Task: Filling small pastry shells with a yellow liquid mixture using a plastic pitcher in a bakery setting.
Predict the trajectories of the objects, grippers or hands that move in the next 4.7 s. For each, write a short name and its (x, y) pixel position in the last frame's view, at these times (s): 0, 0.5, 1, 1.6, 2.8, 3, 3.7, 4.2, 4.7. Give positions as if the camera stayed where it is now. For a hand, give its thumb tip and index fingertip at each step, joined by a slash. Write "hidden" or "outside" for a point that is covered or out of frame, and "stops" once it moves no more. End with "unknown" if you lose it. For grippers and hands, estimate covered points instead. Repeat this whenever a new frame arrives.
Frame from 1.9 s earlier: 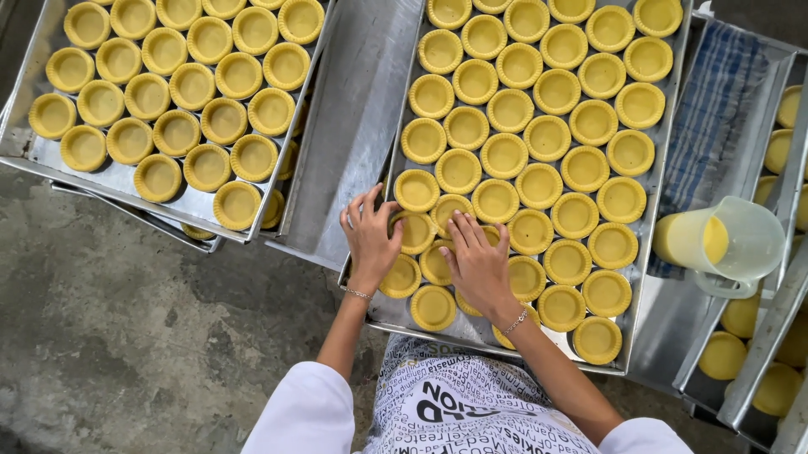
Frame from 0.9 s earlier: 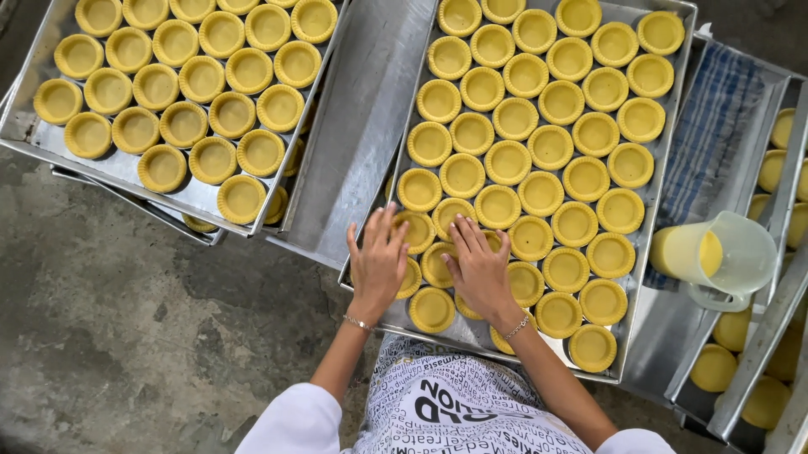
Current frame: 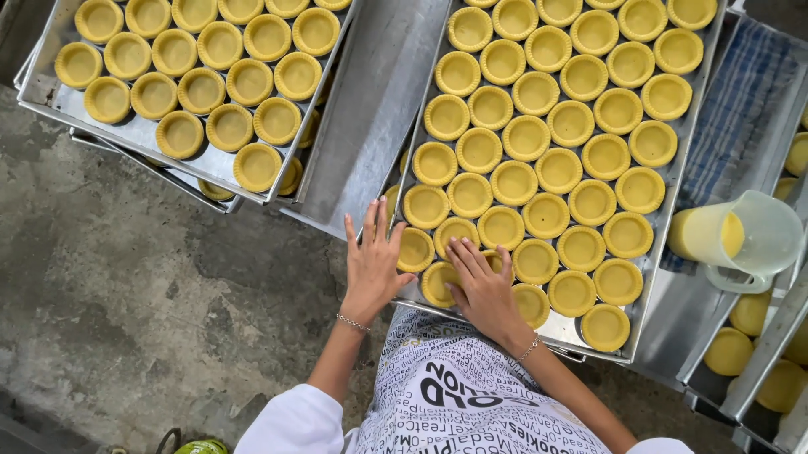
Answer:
yellow pastry shell: (434, 163) (434, 163) (434, 163) (434, 154) (504, 235) (449, 160) (434, 162) stops
yellow pastry shell: (446, 117) (446, 117) (446, 117) (446, 117) (446, 117) (446, 117) (446, 117) (446, 117) (501, 138)
left hand: (411, 280)/(404, 226) (409, 279)/(405, 232) (424, 245)/(413, 202) (430, 148)/(424, 139) (523, 245)/(515, 216) (460, 164)/(449, 144) (448, 191)/(449, 162) (441, 113)/(432, 94) (496, 130)/(490, 114)
right hand: (449, 283)/(446, 251) (448, 283)/(446, 251) (449, 283)/(446, 251) (450, 284)/(448, 251) (564, 262)/(552, 218) (564, 261)/(545, 232) (590, 271)/(572, 250) (588, 284)/(569, 264) (584, 280)/(572, 262)

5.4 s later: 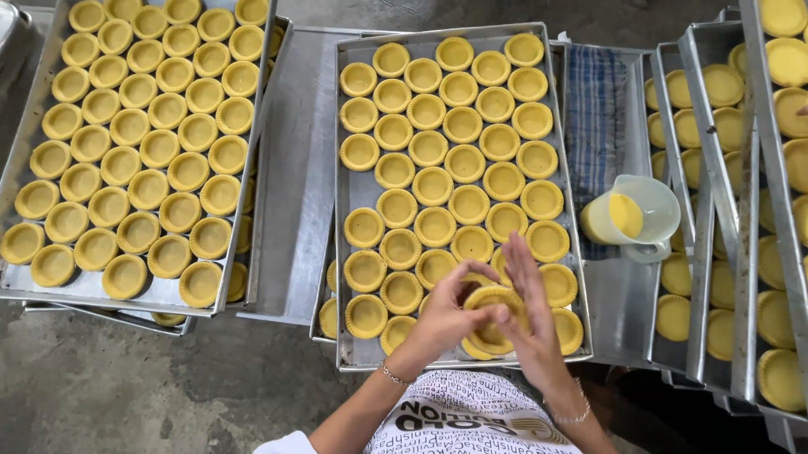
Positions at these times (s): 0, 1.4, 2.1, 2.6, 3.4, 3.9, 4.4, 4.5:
yellow pastry shell: (494, 315) (371, 183) (357, 187) stops
left hand: (510, 314)/(499, 280) (369, 178)/(349, 158) (381, 209)/(367, 184) (355, 155)/(346, 135) (371, 160)/(376, 137) (378, 176)/(374, 153) (371, 134)/(367, 114) (359, 118)/(350, 99)
right hand: (498, 308)/(521, 238) (476, 287)/(464, 260) (421, 233)/(416, 212) (390, 171)/(388, 140) stops

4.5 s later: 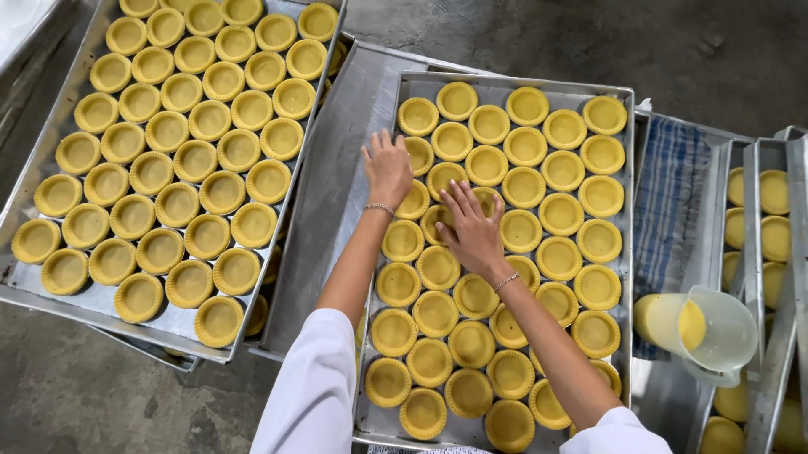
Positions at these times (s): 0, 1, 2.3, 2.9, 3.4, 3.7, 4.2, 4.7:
yellow pastry shell: (418, 116) (418, 116) (442, 111) (422, 112) (416, 116) stops
left hand: (408, 159)/(402, 136) (425, 179)/(426, 162) (435, 108)/(426, 97) (430, 135)/(434, 117) (430, 136)/(430, 120) (435, 136)/(435, 109) (448, 114)/(454, 118) (447, 160)/(452, 145)
right hand: (437, 223)/(441, 192) (469, 220)/(471, 196) (556, 324)/(552, 302) (560, 325)/(550, 305) (564, 332)/(555, 312) (568, 333)/(556, 314) (579, 338)/(567, 318) (653, 369)/(660, 352)

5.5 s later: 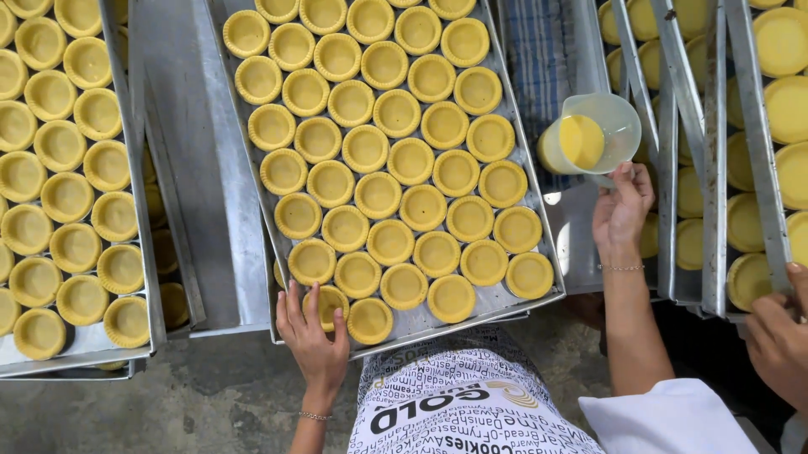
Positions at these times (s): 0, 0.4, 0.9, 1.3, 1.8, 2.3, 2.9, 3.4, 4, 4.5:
translucent plastic pitcher: (590, 139) (633, 214) (604, 324) (599, 319) (606, 323) (602, 291) (589, 267) (605, 178) (594, 154) (594, 154)
left hand: (336, 309)/(315, 285) (318, 301)/(288, 278) (319, 299)/(281, 275) (317, 300)/(281, 276) (313, 303)/(276, 281) (307, 305)/(273, 285) (306, 302)/(274, 282) (307, 300)/(276, 279) (302, 302)/(267, 285) (495, 310)/(507, 281)
right hand: (619, 162)/(624, 175) (689, 245)/(690, 245) (650, 332)/(648, 339) (634, 325)/(639, 333) (645, 329)/(647, 338) (642, 296)/(645, 304) (629, 268)/(631, 275) (659, 195)/(651, 207) (590, 216)/(597, 207) (516, 256)/(507, 215)

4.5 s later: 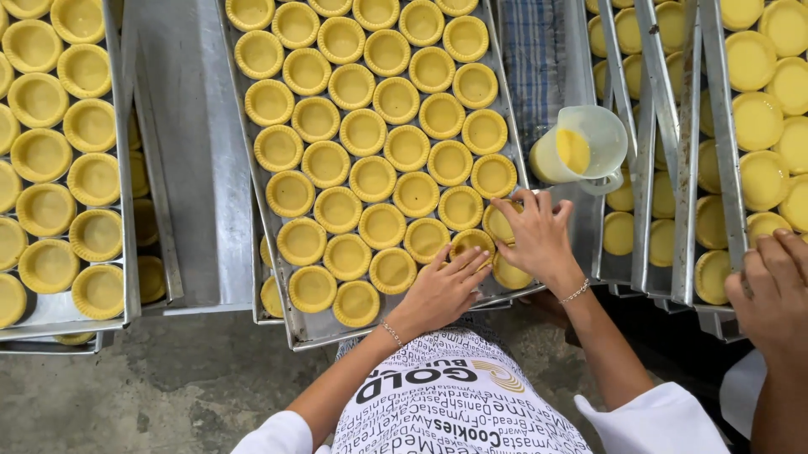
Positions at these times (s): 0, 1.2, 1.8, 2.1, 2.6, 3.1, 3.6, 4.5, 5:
translucent plastic pitcher: (581, 149) (581, 149) (581, 149) (581, 151) (581, 159) (565, 219) (563, 242) (549, 190) (553, 186)
left hand: (481, 293)/(494, 266) (479, 296)/(485, 262) (476, 297)/(485, 263) (438, 280)/(444, 246) (252, 241)/(238, 215) (235, 229)/(222, 207) (223, 187)/(203, 169) (227, 179)/(195, 158) (223, 176)/(193, 157)
right hand: (502, 244)/(496, 203) (492, 242)/(495, 204) (523, 211)/(539, 176) (597, 168)/(623, 161) (623, 170)/(618, 185) (601, 218)/(604, 237) (591, 243)/(598, 260) (574, 188)/(584, 207) (587, 182)/(593, 189)

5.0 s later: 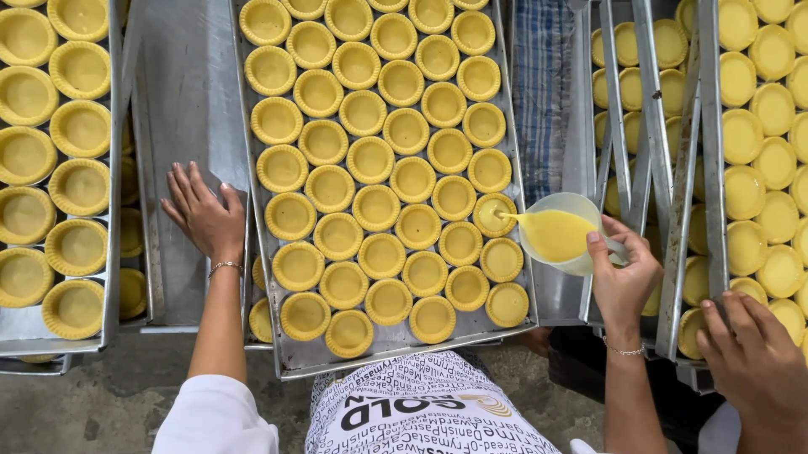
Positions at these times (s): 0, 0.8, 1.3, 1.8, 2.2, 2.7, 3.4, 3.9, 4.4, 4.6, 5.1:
translucent plastic pitcher: (561, 232) (541, 257) (541, 262) (548, 276) (549, 307) (563, 312) (548, 300) (527, 300) (497, 300) (481, 300) (484, 290)
right hand: (594, 232)/(598, 240) (576, 258)/(586, 272) (574, 265)/(583, 277) (591, 281)/(593, 291) (587, 310)/(595, 331) (734, 330)/(725, 336) (792, 295)/(786, 302) unknown

